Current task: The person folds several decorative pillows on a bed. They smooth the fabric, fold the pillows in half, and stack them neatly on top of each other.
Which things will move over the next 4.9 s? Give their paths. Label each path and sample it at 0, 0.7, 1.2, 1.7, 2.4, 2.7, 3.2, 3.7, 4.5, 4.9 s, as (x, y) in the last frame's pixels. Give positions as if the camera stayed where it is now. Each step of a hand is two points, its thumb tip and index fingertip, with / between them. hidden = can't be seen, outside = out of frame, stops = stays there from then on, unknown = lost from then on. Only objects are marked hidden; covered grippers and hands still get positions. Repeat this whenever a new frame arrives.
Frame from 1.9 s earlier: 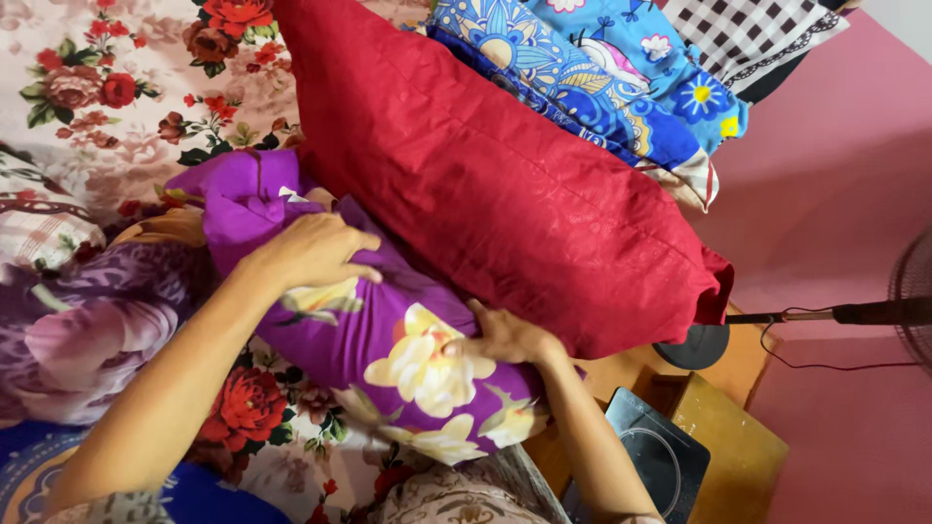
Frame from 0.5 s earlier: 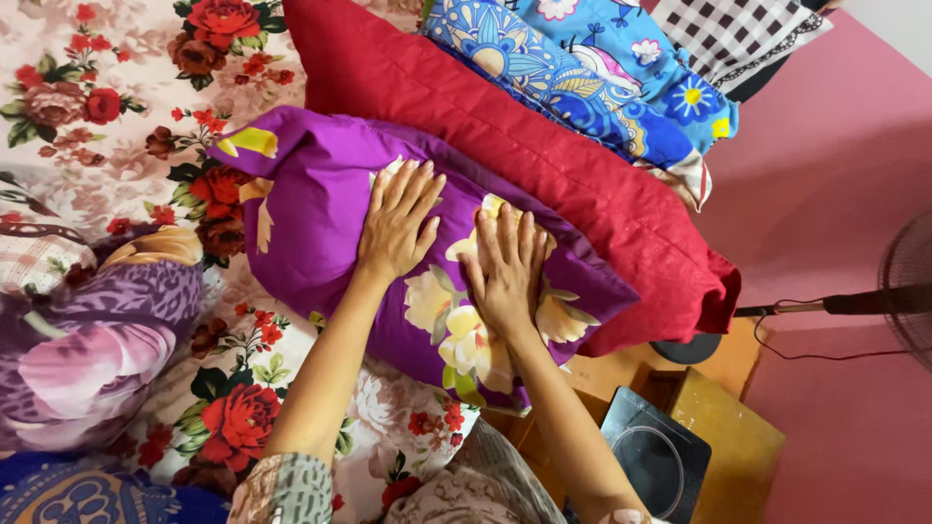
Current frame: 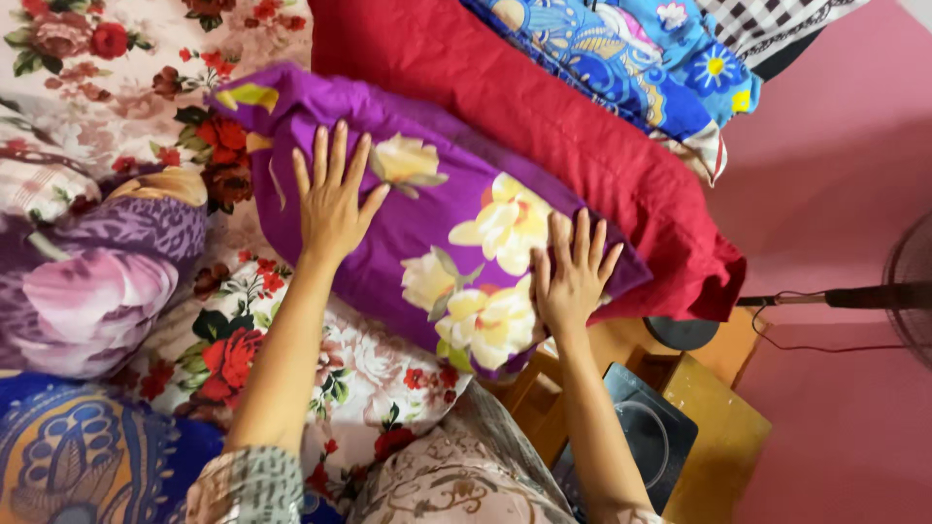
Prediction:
purple pillow with yellow flowers: (422, 226) (436, 233) (430, 277) (185, 433) stops
royal blue paisley pillow with plaid ends: (102, 458) (102, 458) (102, 458) (102, 458) outside outside outside outside outside outside
left hand: (386, 186)/(363, 133) (435, 259)/(412, 213) (436, 283)/(409, 241) (270, 438)/(228, 415) outside outside outside outside (88, 508)/outside (106, 504)/(22, 503)
right hand: (538, 250)/(557, 217) (506, 302)/(517, 264) (469, 308)/(469, 270) (376, 352)/(371, 302) (226, 447)/(218, 409) (222, 416)/(235, 401) outside/(146, 519) (271, 415)/(256, 375) (161, 435)/(141, 391) (149, 460)/(133, 407)

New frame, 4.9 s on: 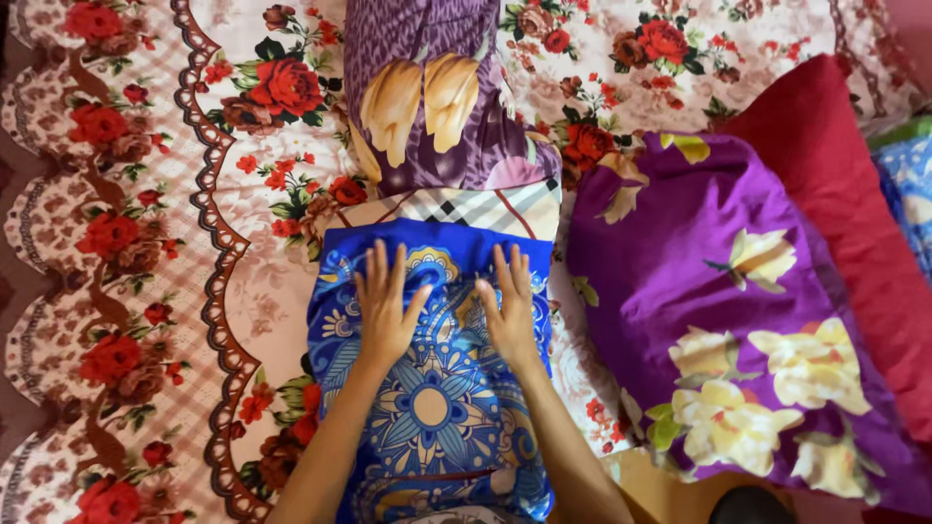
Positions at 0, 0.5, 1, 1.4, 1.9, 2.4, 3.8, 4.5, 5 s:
royal blue paisley pillow with plaid ends: (434, 357) (450, 347) (436, 321) (416, 327) (418, 332) (497, 314) (442, 322) (446, 338) (453, 315)
left hand: (428, 289)/(398, 245) (434, 303)/(404, 260) (420, 336)/(395, 293) (392, 370)/(364, 330) (317, 356)/(328, 343) (412, 349)/(413, 334) (364, 318)/(339, 294) (359, 330)/(342, 313) (441, 312)/(429, 269)
right hand: (477, 287)/(501, 247) (448, 314)/(456, 270) (439, 342)/(441, 304) (414, 382)/(416, 344) (505, 342)/(531, 318) (524, 391)/(541, 339) (535, 345)/(540, 350) (545, 368)/(555, 360) (496, 312)/(515, 286)

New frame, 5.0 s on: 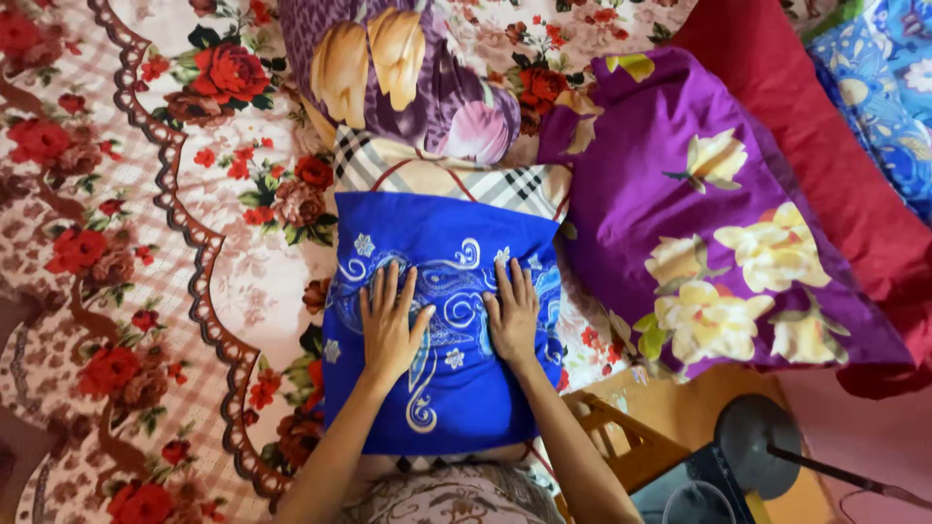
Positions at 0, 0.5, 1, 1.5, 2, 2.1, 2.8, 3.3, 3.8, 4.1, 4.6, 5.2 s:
royal blue paisley pillow with plaid ends: (444, 306) (446, 324) (443, 310) (439, 297) (433, 293) (436, 296) (423, 324) (448, 319) (437, 323) (435, 327) (431, 344) (436, 342)
left hand: (432, 304)/(410, 264) (445, 216)/(422, 172) (435, 281)/(412, 240) (419, 324)/(396, 283) (324, 353)/(324, 351) (324, 358)/(328, 358) (415, 343)/(382, 304) (374, 303)/(331, 272) (425, 294)/(388, 254) (432, 284)/(409, 245) (440, 242)/(423, 200) (324, 235)/(310, 220)
right hand: (488, 291)/(501, 261) (513, 219)/(528, 193) (476, 280)/(490, 249) (449, 335)/(454, 298) (546, 351)/(539, 345) (550, 357)/(537, 355) (497, 347)/(508, 319) (549, 313)/(575, 287) (491, 294)/(513, 262) (455, 287)/(469, 253) (430, 260)/(435, 225) (549, 235)/(547, 220)

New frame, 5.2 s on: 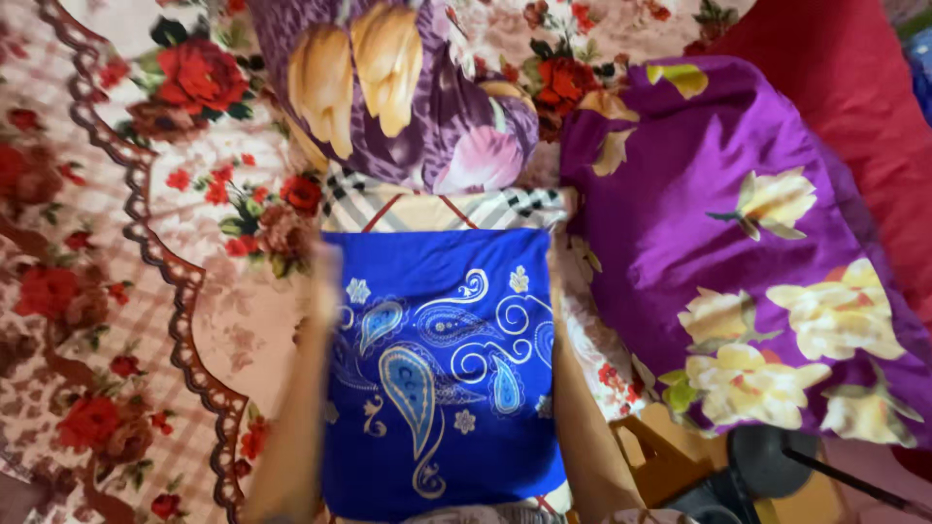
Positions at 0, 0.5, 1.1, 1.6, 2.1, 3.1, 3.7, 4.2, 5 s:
royal blue paisley pillow with plaid ends: (441, 364) (460, 356) (448, 333) (451, 312) (436, 322) (671, 346) (668, 298) (647, 272) (674, 286)
left hand: (316, 246)/(300, 225) (359, 289)/(333, 263) (381, 325)/(354, 293) (384, 345)/(357, 317) (360, 310)/(347, 292) (577, 219)/(559, 176) (616, 62)/(604, 48) (610, 65)/(591, 40) (776, 154)/(789, 79)
right hand: (568, 245)/(565, 226) (584, 278)/(576, 262) (558, 298)/(549, 280) (527, 343)/(536, 316) (516, 331)/(528, 311) (751, 405)/(804, 366) (815, 341)/(814, 354) (798, 285)/(801, 279) (834, 304)/(884, 274)

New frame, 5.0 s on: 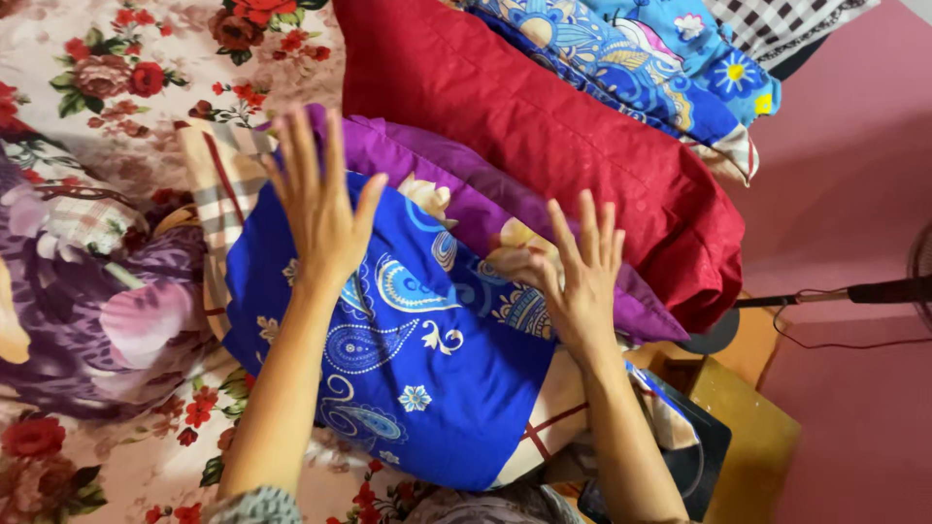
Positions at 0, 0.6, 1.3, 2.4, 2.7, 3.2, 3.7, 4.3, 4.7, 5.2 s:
royal blue paisley pillow with plaid ends: (408, 327) (408, 327) (400, 342) (382, 276) (367, 301) (323, 350) stops
red pillow: (553, 146) (553, 146) (553, 146) (553, 146) (566, 126) (521, 161) (563, 185) (518, 194) (484, 161) (484, 161)
left hand: (384, 183)/(334, 124) (480, 140)/(450, 72) (420, 265)/(393, 209) (473, 300)/(448, 249) (508, 282)/(486, 226) (605, 186)/(591, 127) (578, 85)/(553, 41) (569, 48)/outside outside outside
right hand: (522, 270)/(541, 222) (611, 206)/(639, 168) (496, 364)/(505, 309) (565, 324)/(581, 286) (645, 281)/(657, 255) (655, 241)/(639, 244) (775, 184)/(804, 151) (706, 133)/(721, 96) (751, 90)/(744, 58) (755, 90)/(734, 68)

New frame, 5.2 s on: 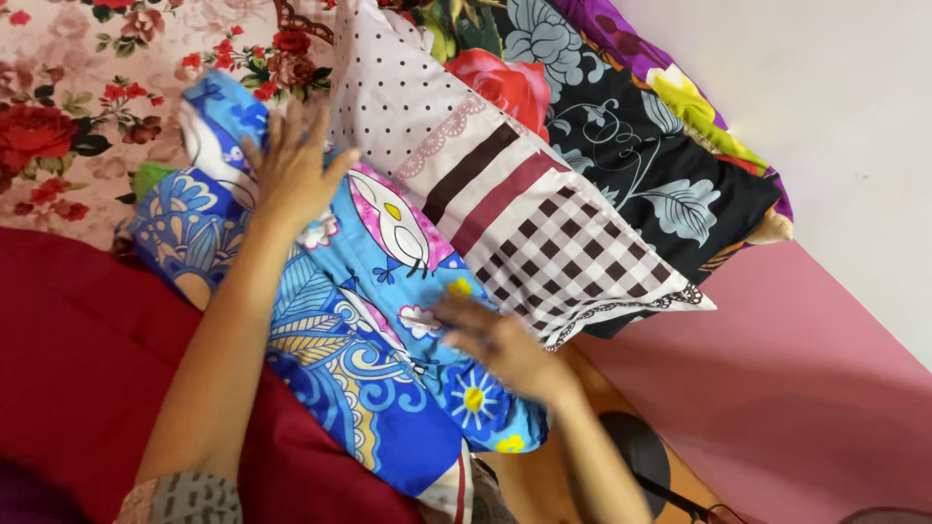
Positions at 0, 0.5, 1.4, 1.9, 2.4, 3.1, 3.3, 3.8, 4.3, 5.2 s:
purple pillow with yellow flowers: outside outside outside outside outside (95, 474) (86, 478) outside outside outside
royal blue paisley pillow with plaid ends: outside outside outside outside outside outside (32, 503) outside outside outside
red pillow: (131, 393) (131, 393) (131, 393) (131, 393) (131, 393) (283, 318) (300, 299) (288, 299) stops
white dotted and checkered pillow: (488, 189) (455, 200) (437, 204) (452, 177) (462, 150) (462, 150) (462, 150) (462, 150) (462, 150) hidden
left hand: (364, 153)/(332, 103) (454, 160)/(438, 126) (390, 133)/(377, 124) (352, 176)/(332, 132) (340, 220)/(318, 173) (245, 367)/(203, 314) (167, 421)/(105, 381) (140, 455)/(72, 423) outside outside
right hand: (449, 336)/(445, 296) (478, 290)/(503, 251) (485, 272)/(496, 233) (460, 254)/(468, 203) (423, 317)/(419, 267) (359, 374)/(356, 321) (321, 371)/(316, 324) (184, 502)/(156, 457) outside outside

